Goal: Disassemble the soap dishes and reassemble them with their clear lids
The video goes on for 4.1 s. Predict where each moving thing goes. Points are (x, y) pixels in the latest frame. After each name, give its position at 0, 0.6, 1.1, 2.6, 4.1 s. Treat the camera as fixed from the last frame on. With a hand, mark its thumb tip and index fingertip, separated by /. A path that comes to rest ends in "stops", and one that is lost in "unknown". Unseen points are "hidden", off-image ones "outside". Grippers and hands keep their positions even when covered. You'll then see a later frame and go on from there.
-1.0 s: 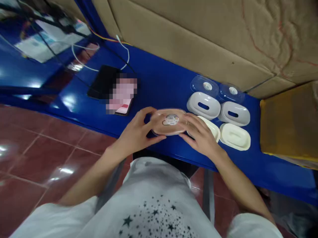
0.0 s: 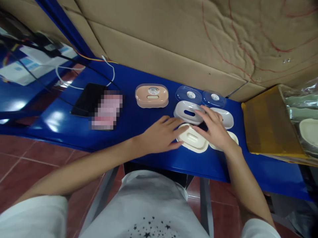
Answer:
grey soap dish insert: (189, 112) (187, 111) (190, 113) (183, 122) (179, 123)
cream soap dish base: (192, 138) (185, 138) (176, 121) hidden hidden
left hand: (179, 132)/(184, 122) (174, 148)/(181, 136) (170, 130)/(175, 114) (171, 134)/(181, 117) (170, 133)/(176, 118)
right hand: (194, 125)/(194, 112) (189, 124)/(194, 106) (192, 129)/(198, 109) (186, 136)/(187, 117) (189, 109)/(191, 97)

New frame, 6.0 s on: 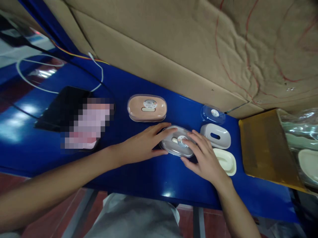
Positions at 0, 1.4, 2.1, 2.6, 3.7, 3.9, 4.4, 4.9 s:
grey soap dish insert: (178, 142) (180, 114) stops
clear lid with sticker: (179, 140) (181, 110) stops
grey soap dish insert: (216, 136) (216, 136) (211, 138) (190, 144) (181, 145) stops
cream soap dish base: (223, 162) (213, 163) (194, 155) (190, 158) hidden hidden hidden hidden
left hand: (166, 149)/(177, 130) (168, 156)/(178, 149) (170, 168)/(176, 163) (170, 155)/(177, 150) (169, 156)/(180, 142) stops
right hand: (183, 156)/(181, 140) (193, 168)/(189, 156) (212, 151)/(217, 132) (192, 159)/(195, 137) (185, 160)/(181, 144) (190, 159)/(189, 139) (206, 139)/(209, 125) (207, 131)/(214, 117)

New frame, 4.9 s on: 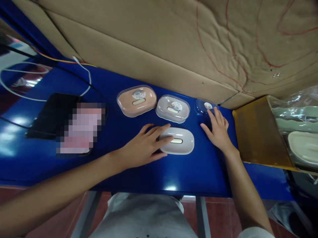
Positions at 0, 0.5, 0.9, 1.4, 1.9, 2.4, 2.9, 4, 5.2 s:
peach soap dish insert: (137, 102) (137, 102) (137, 102) (137, 102) (137, 102) (137, 102) (142, 102) (161, 136) (163, 145)
clear lid with sticker: (136, 98) (136, 98) (136, 98) (136, 98) (136, 98) (136, 98) (140, 98) (156, 120) (150, 116)
grey soap dish insert: (177, 141) (178, 144) (175, 136) (177, 141) (177, 142) (177, 143) (201, 127) (216, 124) (216, 124)
clear lid with sticker: (206, 108) (202, 120) (193, 131) (178, 138) (177, 140) (178, 140) (202, 125) (217, 121) (217, 121)
left hand: (165, 151)/(173, 139) (166, 154)/(175, 138) (164, 147)/(170, 125) (167, 151)/(175, 132) (167, 152)/(177, 137) (167, 152)/(178, 138) (145, 117)/(146, 97) (159, 134)/(159, 114) (151, 125)/(155, 115)
right hand: (202, 125)/(207, 111) (200, 130)/(205, 114) (193, 146)/(195, 125) (181, 156)/(181, 133) (180, 159)/(177, 136) (180, 157)/(178, 137) (204, 137)/(205, 122) (175, 151)/(170, 138) (168, 159)/(164, 152)

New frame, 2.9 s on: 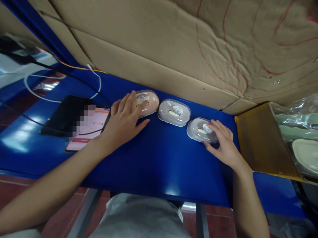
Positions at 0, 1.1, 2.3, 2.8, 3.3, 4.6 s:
peach soap dish insert: (145, 105) (161, 138) (164, 147) (169, 142) (166, 130) (158, 127)
clear lid with sticker: (144, 101) (158, 122) (152, 118) (146, 104) stops
cream soap dish base: hidden hidden hidden (170, 158) (165, 151) (160, 155)
grey soap dish insert: (202, 132) (218, 128) stops
clear lid with sticker: (203, 129) (220, 126) stops
left hand: (147, 119)/(149, 101) (160, 136)/(161, 116) (153, 127)/(158, 118) (165, 157)/(174, 148) (162, 142)/(166, 136) unknown
right hand: (205, 141)/(206, 126) (175, 154)/(170, 140) (168, 162)/(164, 154) (175, 156)/(171, 150) (172, 159)/(168, 155) (175, 157)/(171, 154)

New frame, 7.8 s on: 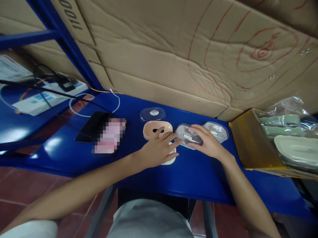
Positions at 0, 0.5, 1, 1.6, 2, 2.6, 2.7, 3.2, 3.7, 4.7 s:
grey soap dish insert: (190, 139) (190, 139) (186, 138) (192, 136) (185, 132) stops
clear lid with sticker: (189, 134) (179, 117) stops
cream soap dish base: hidden hidden hidden (187, 146) (186, 154) stops
grey soap dish insert: (215, 133) (215, 133) (215, 133) (215, 133) (215, 133) (213, 134) (213, 136) (211, 138) stops
clear lid with sticker: (216, 130) (216, 130) (216, 130) (216, 130) (216, 130) (214, 132) (214, 134) (213, 136) (213, 125) (203, 119)
left hand: (177, 153)/(181, 141) (178, 157)/(181, 146) (178, 156)/(181, 147) (179, 159)/(180, 153) (177, 169)/(180, 168) (173, 166)/(175, 167) (174, 166)/(175, 167) (174, 166)/(175, 166) (174, 166)/(174, 167) (173, 164)/(174, 166)
right hand: (189, 142)/(188, 128) (181, 122)/(179, 114) (189, 150)/(186, 139) (197, 144)/(194, 139) (189, 141)/(184, 136) (214, 141)/(215, 129) (216, 142)/(216, 131) (214, 144)/(215, 131) (213, 131)/(213, 122) (210, 148)/(206, 138)

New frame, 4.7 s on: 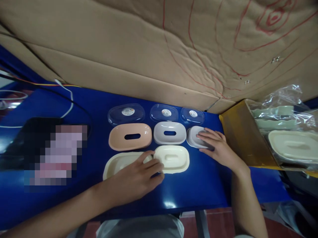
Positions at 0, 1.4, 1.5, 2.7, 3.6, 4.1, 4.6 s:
peach soap dish insert: (131, 137) (131, 137) (131, 137) (131, 138) (134, 170) stops
grey soap dish insert: (201, 138) (203, 127) (202, 127) (199, 134) (200, 137) stops
left hand: (157, 177)/(159, 180) (157, 178)/(158, 179) (158, 178)/(160, 180) (142, 150)/(149, 136) (144, 174)/(142, 155) (145, 177)/(142, 158) (140, 178)/(138, 154)
right hand: (201, 148)/(196, 138) (202, 138)/(198, 128) (201, 138)/(196, 128) (198, 143)/(193, 138) (195, 143)/(191, 136) (159, 172)/(149, 161) (158, 173)/(149, 161)

